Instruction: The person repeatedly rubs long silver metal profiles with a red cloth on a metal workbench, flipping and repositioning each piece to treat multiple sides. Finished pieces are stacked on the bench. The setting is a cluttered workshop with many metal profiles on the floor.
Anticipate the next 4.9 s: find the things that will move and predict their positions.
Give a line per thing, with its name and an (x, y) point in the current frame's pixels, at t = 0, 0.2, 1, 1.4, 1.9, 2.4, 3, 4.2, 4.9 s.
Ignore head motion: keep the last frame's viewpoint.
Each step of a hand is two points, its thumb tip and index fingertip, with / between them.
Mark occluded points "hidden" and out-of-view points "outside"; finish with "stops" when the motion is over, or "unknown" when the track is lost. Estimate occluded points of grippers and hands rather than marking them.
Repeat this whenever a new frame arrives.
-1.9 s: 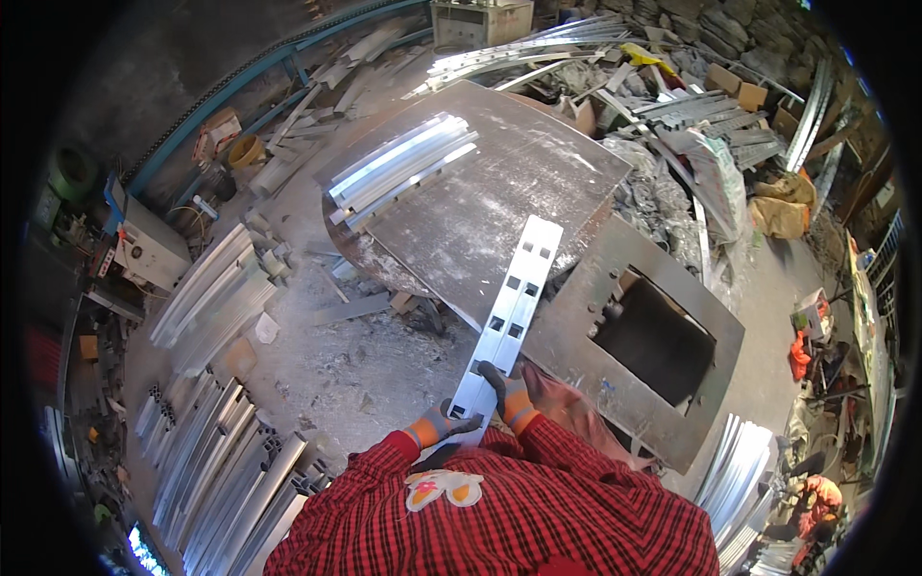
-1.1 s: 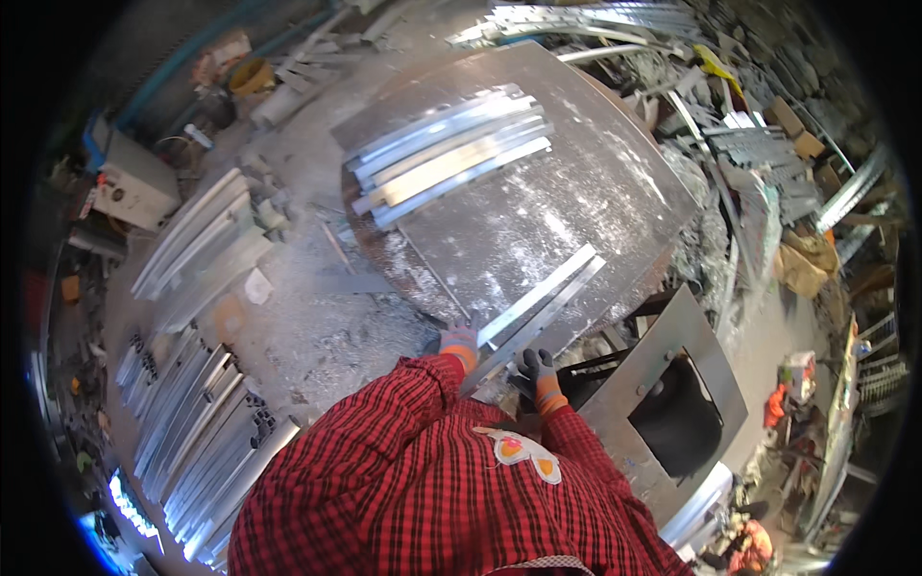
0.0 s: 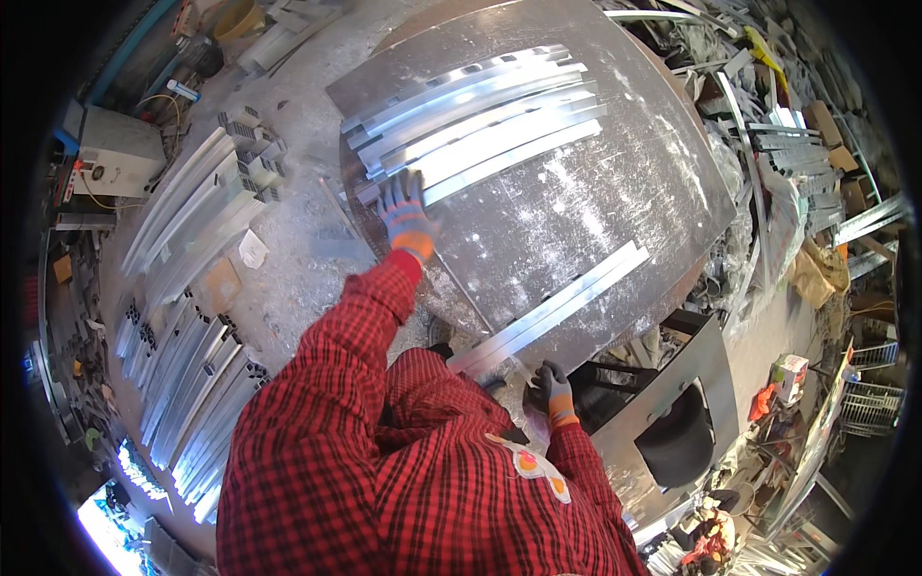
pair of silver metal profiles with square holes: (480, 134) (480, 134) (483, 135) (483, 139) (499, 148) (614, 301) (636, 403) (644, 466) (638, 465)
left hand: (447, 212)/(412, 167) (411, 178)/(376, 133) (407, 189)/(386, 154) (420, 195)/(392, 163) (455, 226)/(446, 229) (499, 400)/(500, 364) (531, 489)/(528, 464) (583, 525)/(577, 498) (556, 511)/(554, 488)
right hand: (539, 368)/(540, 360) (534, 374)/(536, 367) (532, 390)/(531, 385) (529, 391)/(530, 386) (533, 380)/(533, 373) (587, 329)/(586, 314) (588, 438)/(592, 412) (628, 470)/(643, 461) (595, 483)/(627, 470)

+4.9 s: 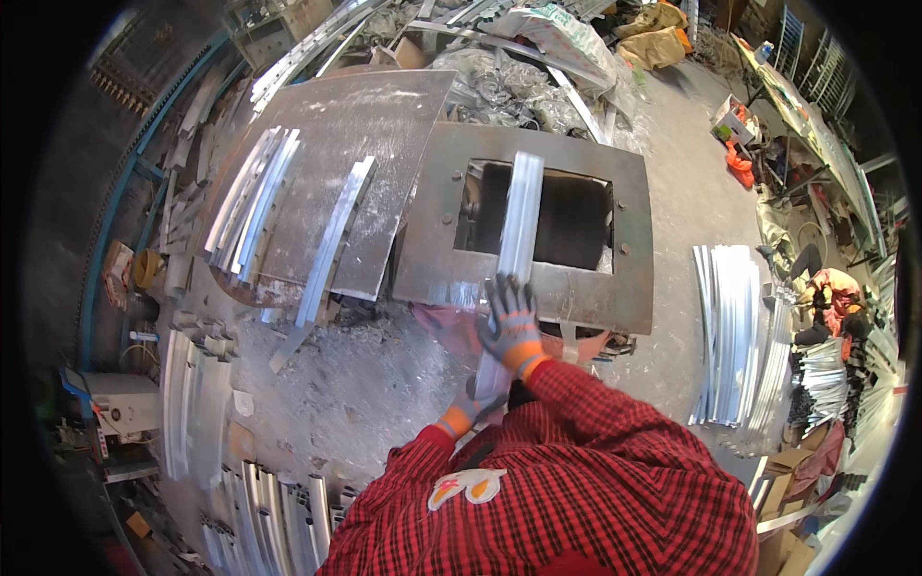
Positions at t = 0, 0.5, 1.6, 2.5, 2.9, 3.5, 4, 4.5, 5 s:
pair of silver metal profiles with square holes: (511, 269) (514, 239) (514, 243) (504, 250) (511, 233) (493, 282) (516, 239) (487, 306) (515, 221)
left hand: (501, 394)/(493, 378) (503, 353)/(493, 338) (484, 350)/(505, 326) (488, 364)/(483, 349) (489, 337)/(499, 317) (476, 389)/(480, 379) (498, 339)/(499, 333) (480, 415)/(479, 408) (503, 329)/(502, 316)
right hand: (478, 322)/(492, 280) (485, 273)/(496, 234) (504, 255)/(527, 233) (478, 293)/(509, 281) (485, 264)/(517, 260) (490, 310)/(474, 317) (486, 246)/(505, 208) (463, 338)/(471, 303) (487, 223)/(512, 197)

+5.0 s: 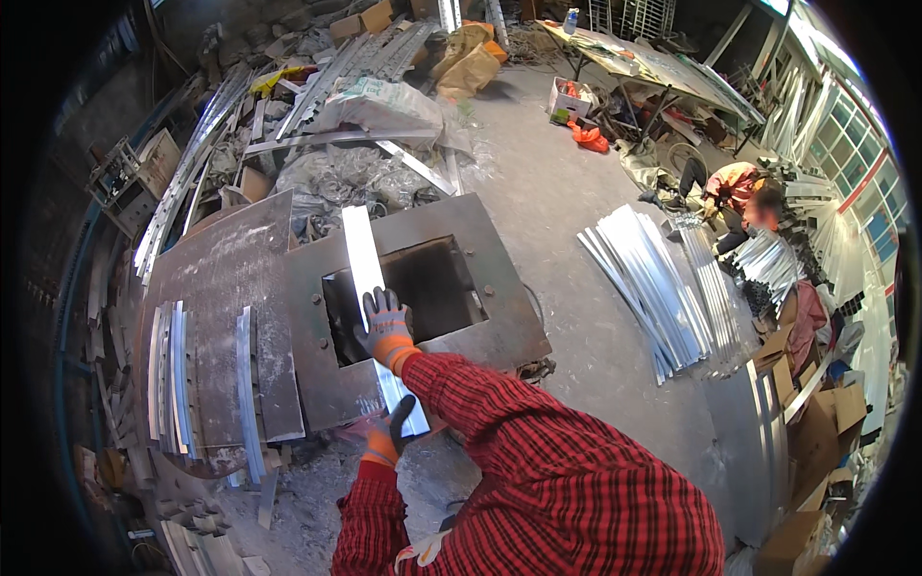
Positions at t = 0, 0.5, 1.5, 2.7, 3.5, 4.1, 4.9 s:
pair of silver metal profiles with square holes: (377, 317) (401, 404) (401, 386) (409, 389) (407, 355) (392, 335) (370, 313)
left hand: (414, 415)/(411, 403) (443, 503)/(449, 500) (452, 482)/(445, 472) (434, 479)/(448, 479) (436, 436)/(424, 428) (432, 417)/(426, 410) (410, 383)/(401, 381)
right hand: (356, 330)/(367, 297) (393, 444)/(399, 404) (401, 437)/(417, 407) (412, 445)/(421, 421) (412, 381)/(421, 367) (376, 376)/(368, 338) (354, 342)/(349, 306)

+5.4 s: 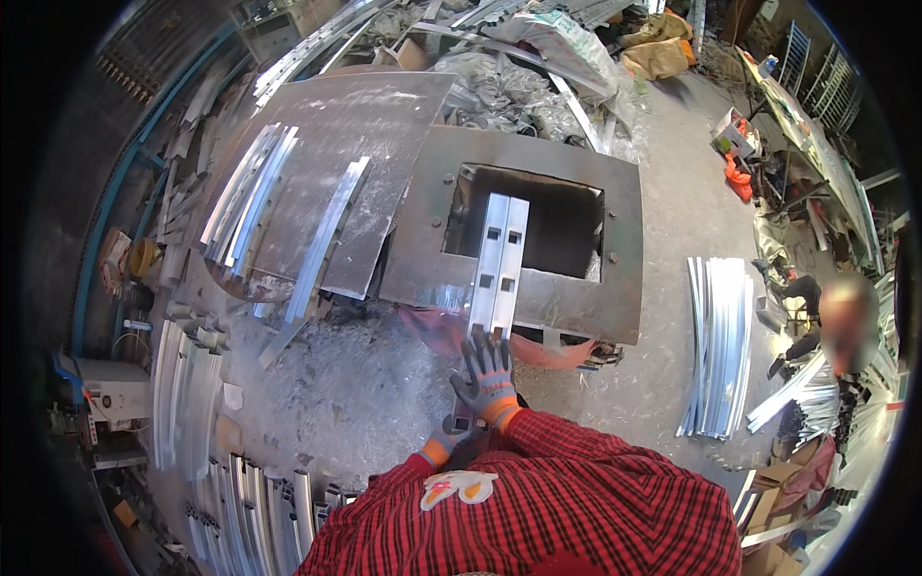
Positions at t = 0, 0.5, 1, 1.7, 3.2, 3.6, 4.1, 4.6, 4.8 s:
pair of silver metal profiles with square holes: (491, 310) (491, 214) (494, 302) (506, 259) (455, 336) (496, 279) (504, 230) (485, 301) (492, 244)
left hand: (476, 415)/(471, 402) (496, 296)/(479, 293) (483, 416)/(477, 404) (501, 366)/(473, 345) (418, 405)/(378, 342) (475, 384)/(466, 367) (502, 312)/(496, 308) (480, 415)/(479, 401) (494, 332)/(478, 320)
right hand: (454, 376)/(466, 334) (463, 233)/(473, 200) (459, 365)/(469, 326) (499, 299)/(513, 284) (458, 355)/(427, 310) (491, 300)/(464, 299) (481, 243)/(493, 205) (454, 356)/(464, 312) (467, 258)/(480, 217)

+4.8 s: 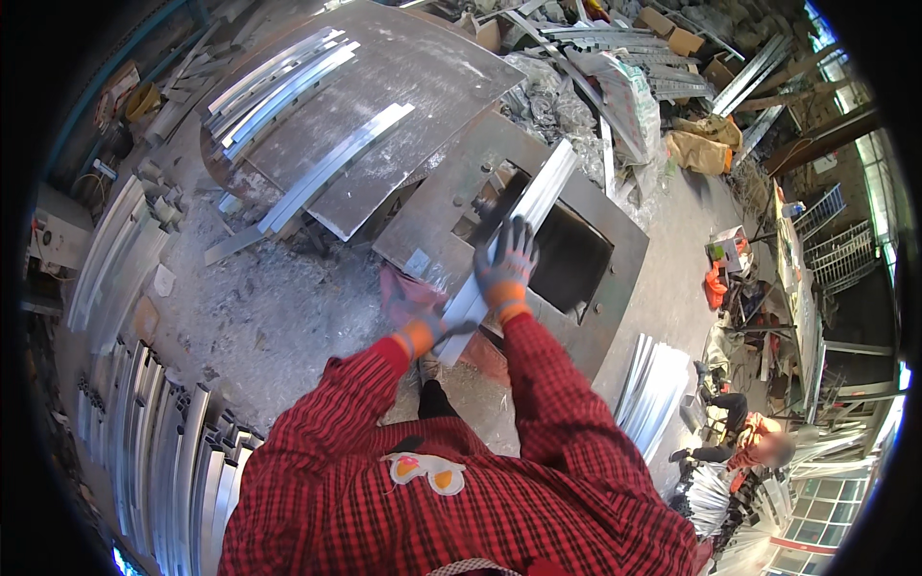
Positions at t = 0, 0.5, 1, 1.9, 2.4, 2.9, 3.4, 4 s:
pair of silver metal profiles with square holes: (506, 248) (493, 299) (521, 255) (488, 305) (525, 228) (473, 320) (523, 226) (482, 297)
left hand: (472, 329)/(455, 310) (450, 393)/(439, 375) (486, 336)/(485, 330) (431, 418)/(427, 388) (498, 301)/(480, 287) (417, 427)/(409, 403) (487, 298)/(470, 288) (426, 409)/(418, 386)
right hand: (477, 249)/(507, 218) (450, 321)/(487, 291) (513, 260)/(529, 246) (461, 343)/(467, 331) (510, 228)/(533, 202) (421, 356)/(449, 321) (491, 219)/(529, 199) (450, 331)/(490, 309)

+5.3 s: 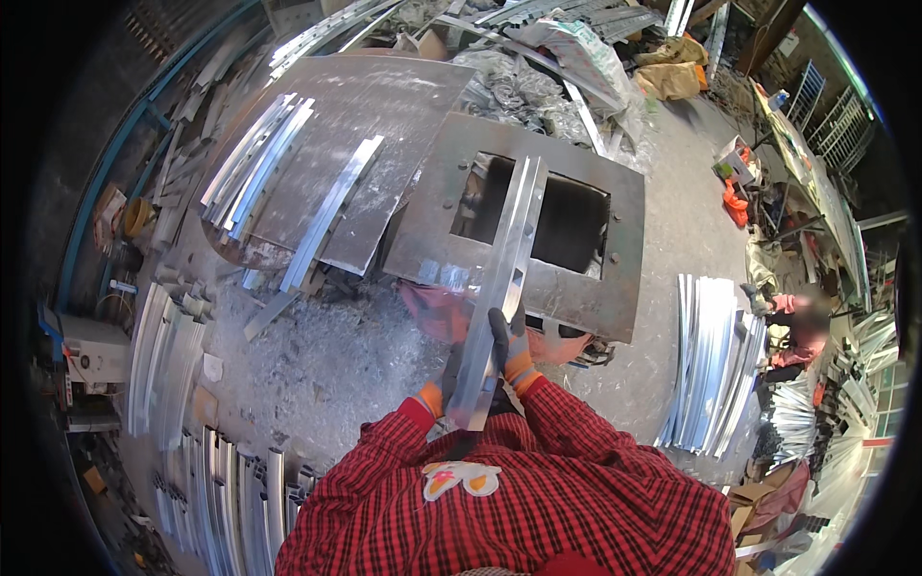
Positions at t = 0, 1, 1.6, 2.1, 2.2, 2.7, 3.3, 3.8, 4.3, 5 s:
pair of silver metal profiles with square holes: (503, 285) (509, 245) (505, 239) (499, 258) (480, 289) (365, 317) (294, 224) (327, 195) (319, 200) (319, 200)
left hand: (471, 364)/(474, 360) (498, 333)/(485, 323) (492, 329)/(475, 313) (482, 363)/(469, 339) (466, 396)/(455, 373) (394, 419)/(382, 399) (296, 305)/(281, 302) (323, 265)/(307, 251) (301, 240)/(284, 225) (287, 236)/(281, 239)
right hand: (492, 315)/(504, 296) (479, 242)/(498, 206) (480, 235)/(499, 201) (473, 270)/(491, 238) (455, 307)/(475, 273) (399, 339)/(396, 336) (363, 265)/(384, 255) (364, 250)/(374, 238) (380, 245)/(386, 242) (330, 215)/(337, 220)

